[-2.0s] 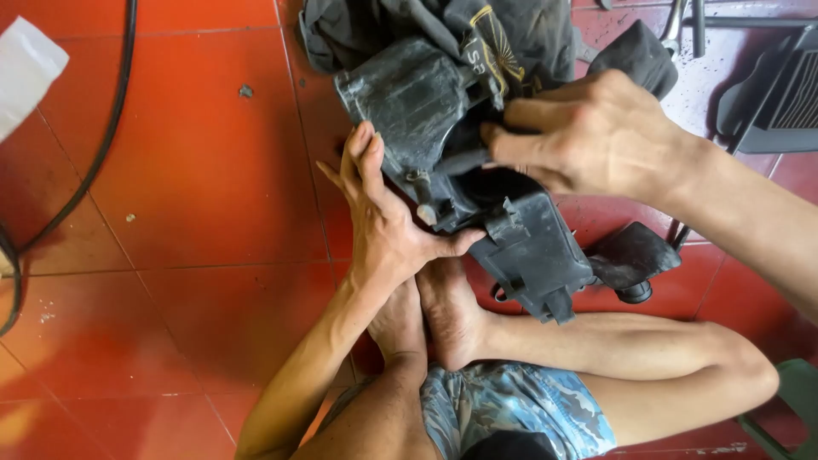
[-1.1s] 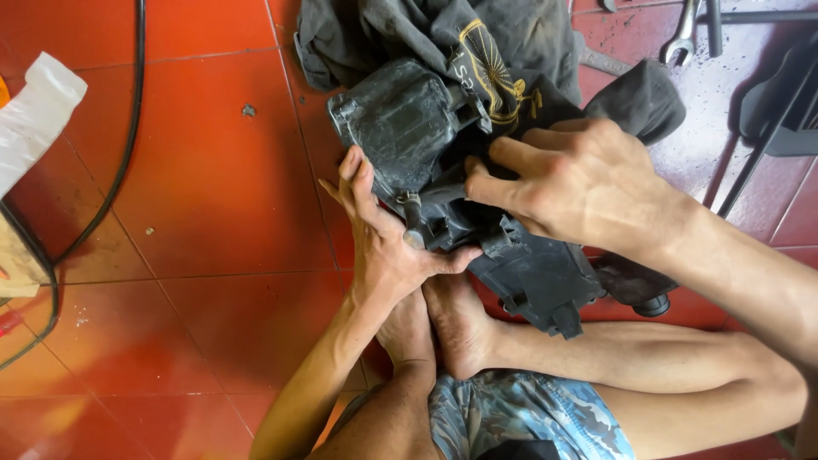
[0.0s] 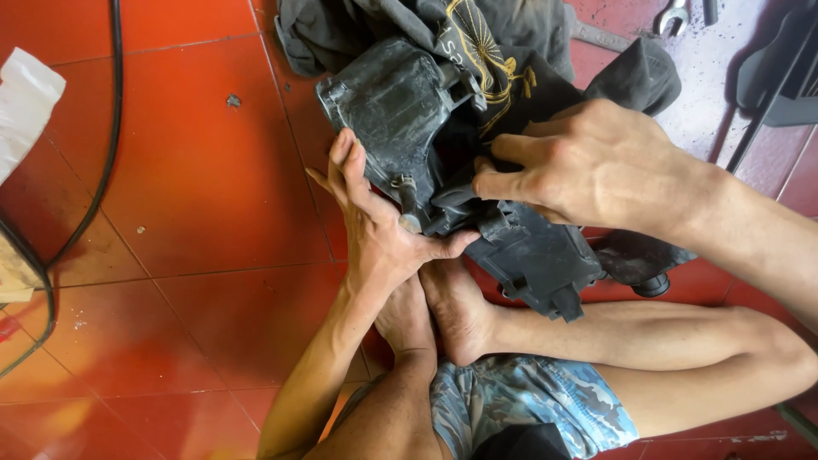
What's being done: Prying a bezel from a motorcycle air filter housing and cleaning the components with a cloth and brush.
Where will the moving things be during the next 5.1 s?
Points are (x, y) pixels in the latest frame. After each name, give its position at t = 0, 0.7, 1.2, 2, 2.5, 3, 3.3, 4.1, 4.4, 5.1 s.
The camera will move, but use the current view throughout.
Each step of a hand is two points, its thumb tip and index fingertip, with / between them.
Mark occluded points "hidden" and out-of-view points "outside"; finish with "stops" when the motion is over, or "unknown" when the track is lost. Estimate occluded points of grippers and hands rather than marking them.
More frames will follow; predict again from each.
black plastic air filter housing: (454, 202) (455, 176) (437, 184) (431, 187) (435, 190) (450, 205) (450, 237) (453, 230) (442, 227) (443, 223)
dark gray cloth with yellow bicycle print: (486, 54) (504, 59) (510, 63) (487, 67) (479, 55) (529, 68) (517, 73) stops
left hand: (482, 234)/(357, 145) (474, 230)/(358, 137) (463, 242)/(351, 140) (472, 231)/(351, 139) (482, 235)/(350, 134) (481, 239)/(343, 134) (476, 244)/(336, 144) (473, 233)/(339, 130) (472, 235)/(340, 126) (480, 225)/(338, 127)
right hand: (537, 181)/(493, 168) (532, 179)/(511, 166) (536, 212)/(512, 203) (516, 204)/(503, 197) (487, 180)/(473, 181) (595, 121)/(600, 98) (599, 142)/(621, 93) (480, 318)/(496, 289) (486, 306)/(499, 314) (580, 317)/(589, 299)

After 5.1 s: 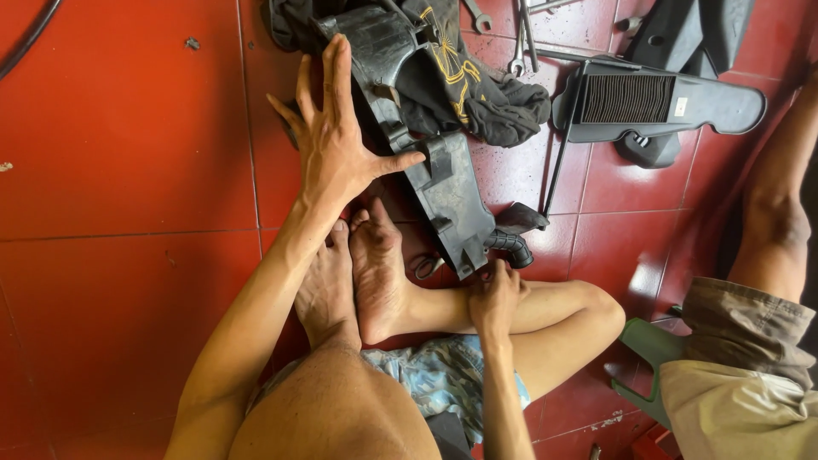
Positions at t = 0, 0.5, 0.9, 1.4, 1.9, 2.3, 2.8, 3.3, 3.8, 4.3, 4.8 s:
black plastic air filter housing: (415, 147) (416, 150) (417, 142) (417, 142) (421, 135) (412, 123) (408, 110) stops
black-handled scissors: (432, 266) (466, 309) (555, 243) (517, 187) (513, 93) (480, 76) (468, 63) (464, 66) (461, 66) (453, 69) (462, 72)
left hand: (434, 162)/(346, 51) (435, 165)/(348, 53) (414, 170)/(318, 86) (464, 213)/(467, 208) (441, 194)/(359, 103) (438, 186)/(356, 99) stops
right hand: (481, 283)/(486, 265) (512, 324)/(494, 293) (555, 266)/(544, 257) (507, 223)/(477, 189) (476, 130)/(483, 120) (454, 111)/(464, 109) (455, 103)/(459, 104) (444, 106)/(456, 103) (446, 104)/(455, 109) (430, 118)/(437, 115) (439, 102)/(448, 106)

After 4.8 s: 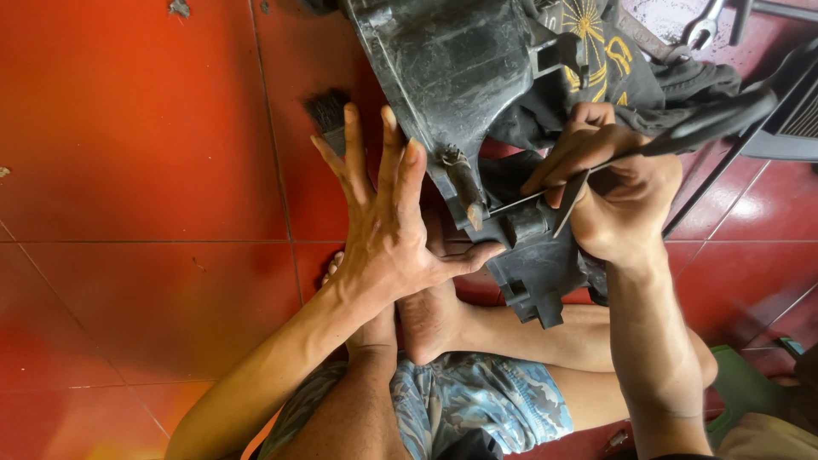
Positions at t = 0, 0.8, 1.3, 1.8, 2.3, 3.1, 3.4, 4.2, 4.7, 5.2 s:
black-handled scissors: (607, 164) (593, 153) (598, 167) (586, 135) (579, 155) (577, 152) (605, 140) (586, 171) (545, 154) (563, 141)
left hand: (510, 247)/(417, 149) (508, 249)/(420, 152) (510, 247)/(422, 140) (503, 250)/(425, 145) (505, 248)/(422, 147) (502, 250)/(421, 145) (503, 251)/(420, 145) (503, 251)/(420, 142) (501, 262)/(427, 137) (502, 261)/(423, 142)
right hand: (549, 163)/(561, 179) (532, 175)/(558, 182) (530, 178)/(551, 192) (548, 179)/(551, 182) (525, 176)/(541, 194) (522, 177)/(546, 186) (554, 161)/(572, 176) (541, 183)/(547, 198) (505, 188)/(525, 200) (508, 184)/(533, 182)

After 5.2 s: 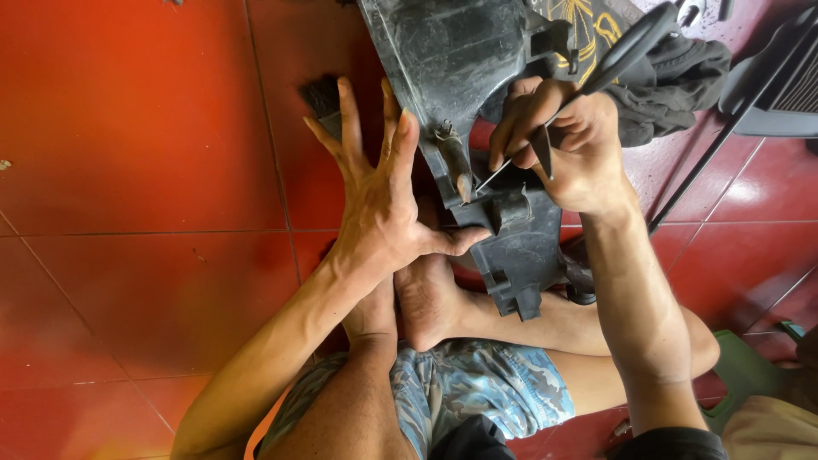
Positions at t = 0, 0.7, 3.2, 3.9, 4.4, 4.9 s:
black plastic air filter housing: (478, 172) (477, 172) (616, 207) stops
dark gray cloth with yellow bicycle print: (601, 45) (601, 45) (601, 45) (601, 45) outside outside
black-handled scissors: (552, 118) (560, 121) (756, 251) stops
right hand: (498, 155)/(522, 152) (498, 152)/(527, 154) outside outside outside (798, 115)/outside

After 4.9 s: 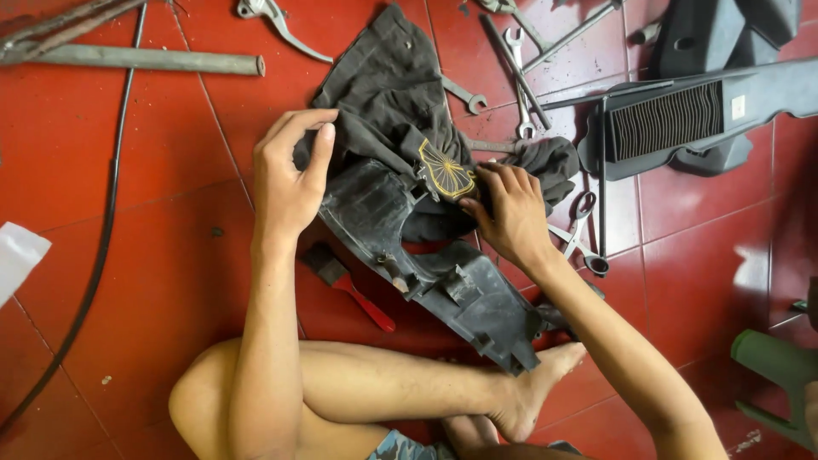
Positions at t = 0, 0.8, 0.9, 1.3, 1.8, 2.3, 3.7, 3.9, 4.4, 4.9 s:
dark gray cloth with yellow bicycle print: (415, 141) (422, 136) (420, 132) (418, 131) (548, 116) (471, 121) hidden (497, 104) (497, 104) (492, 91)
thin metal screwdriver shaft: hidden hidden hidden hidden hidden hidden (540, 200) (522, 215) (568, 221) (619, 222)
left hand: (330, 127)/(341, 116) (332, 115)/(346, 108) (326, 113)/(342, 107) (323, 113)/(334, 105) (325, 108)/(335, 102) (322, 108)/(330, 100) (319, 115)/(328, 108) (318, 113)/(328, 107) (307, 113)/(316, 106) (291, 111)/(299, 102)
right hand: (457, 203)/(477, 170) (461, 210)/(478, 159) (492, 224)/(502, 159) (535, 187)/(528, 163) (650, 155)/(674, 103) (467, 168)/(472, 115) unknown

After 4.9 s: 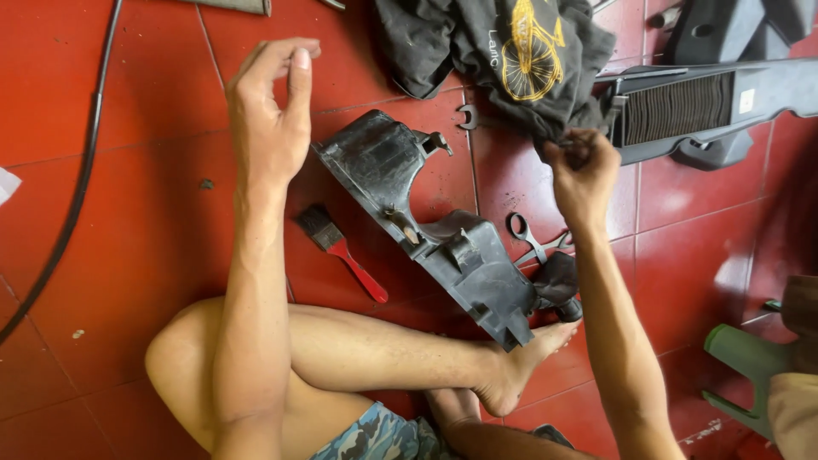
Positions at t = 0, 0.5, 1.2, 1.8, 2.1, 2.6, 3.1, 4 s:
dark gray cloth with yellow bicycle print: (518, 61) (545, 120) (697, 199) (783, 235) (787, 260) (651, 233) (620, 214) (669, 252)
thin metal screwdriver shaft: (638, 208) (780, 209) (534, 315) (599, 372) (534, 335) hidden hidden hidden
left hand: (310, 54)/(318, 47) (573, 274)/(536, 198) outside/(806, 225) outside outside (625, 366)/(611, 330) (680, 343)/(682, 332) (658, 295)/(644, 276)
right hand: (550, 151)/(562, 141) (631, 203)/(673, 234) (517, 309)/(495, 296) (605, 341)/(553, 303) (527, 308)/(533, 290) (572, 293)/(582, 275) (549, 285)/(544, 283) (601, 312)/(610, 291)

